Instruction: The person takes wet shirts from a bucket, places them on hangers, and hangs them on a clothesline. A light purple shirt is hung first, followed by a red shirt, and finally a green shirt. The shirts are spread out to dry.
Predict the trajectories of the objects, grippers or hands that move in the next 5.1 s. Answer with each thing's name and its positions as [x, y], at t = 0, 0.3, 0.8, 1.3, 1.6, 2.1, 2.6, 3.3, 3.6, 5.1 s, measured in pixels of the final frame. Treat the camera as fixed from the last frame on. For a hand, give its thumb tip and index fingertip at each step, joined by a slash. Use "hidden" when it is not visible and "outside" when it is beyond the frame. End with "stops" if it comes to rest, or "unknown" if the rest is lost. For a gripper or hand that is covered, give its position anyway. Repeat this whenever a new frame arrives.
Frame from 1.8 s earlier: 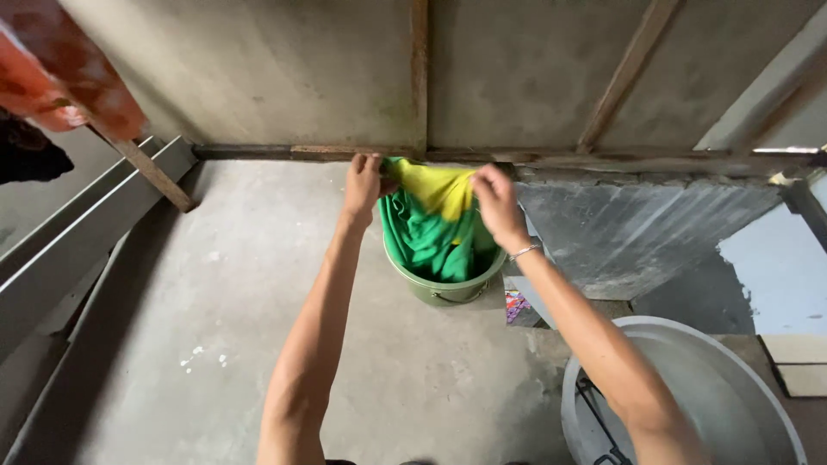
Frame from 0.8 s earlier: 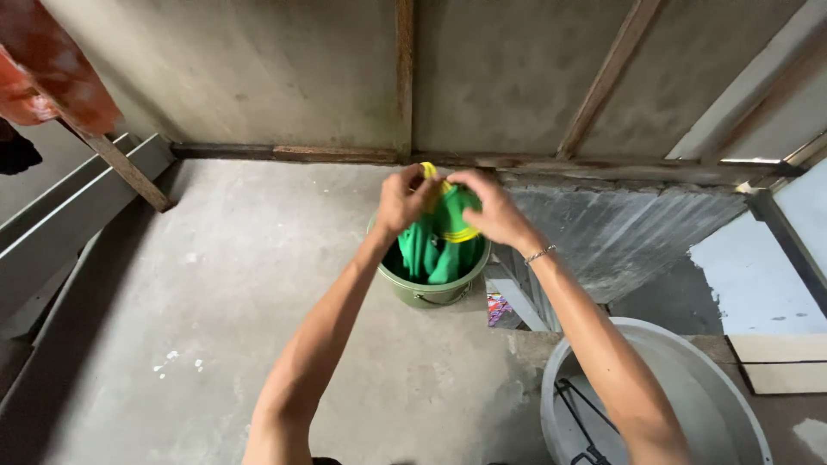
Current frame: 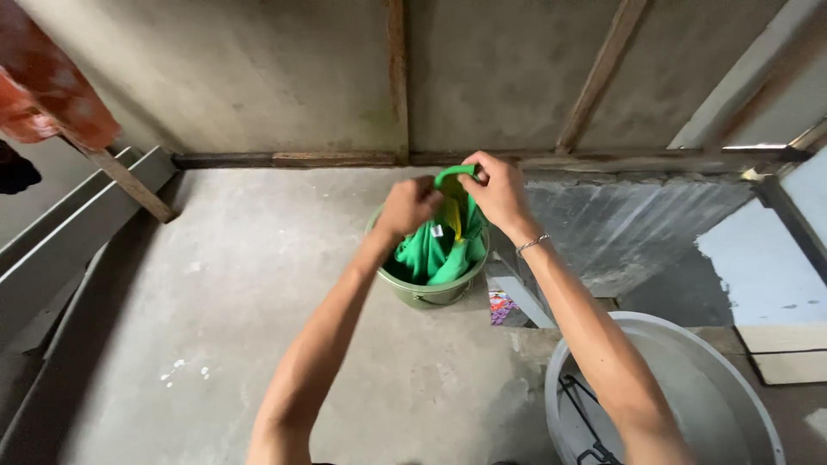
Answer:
green and yellow shirt: [442, 232] [434, 224] [426, 223] [389, 232] [396, 224] [446, 237] [419, 213] [445, 248] [443, 244] [429, 237]
left hand: [443, 195]/[436, 194] [402, 170]/[408, 182] [380, 157]/[386, 171] [350, 152]/[359, 166] [373, 155]/[380, 167] [452, 228]/[434, 237] [415, 177]/[407, 188] [441, 240]/[422, 231] [423, 231]/[420, 227] [391, 190]/[390, 193]
right hand: [465, 180]/[464, 168] [474, 191]/[480, 183] [456, 166]/[457, 174] [433, 257]/[436, 238] [396, 264]/[411, 237] [450, 177]/[451, 185] [436, 233]/[441, 232] [461, 193]/[460, 202] [465, 192]/[465, 203] [466, 179]/[462, 187]

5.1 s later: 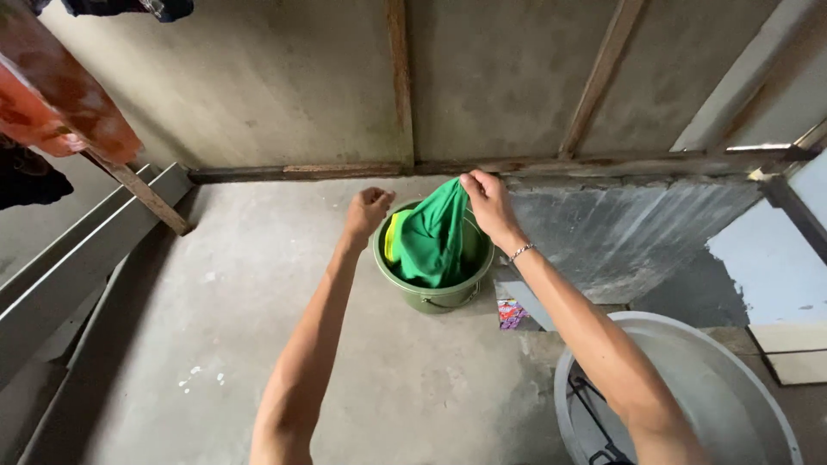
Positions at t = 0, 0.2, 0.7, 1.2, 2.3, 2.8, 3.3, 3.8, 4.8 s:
green and yellow shirt: [430, 238] [440, 241] [442, 239] [438, 236] [413, 227] stops
left hand: [393, 193]/[392, 197] [422, 197]/[420, 197] [438, 223]/[434, 221] [421, 204]/[420, 207] [392, 191]/[376, 165] [368, 169]/[343, 123] [346, 65]/outside outside outside
right hand: [465, 180]/[462, 188] [463, 181]/[462, 190] [467, 177]/[466, 188] [465, 185]/[468, 192] [450, 189]/[451, 179] [457, 139]/[459, 118] outside outside outside

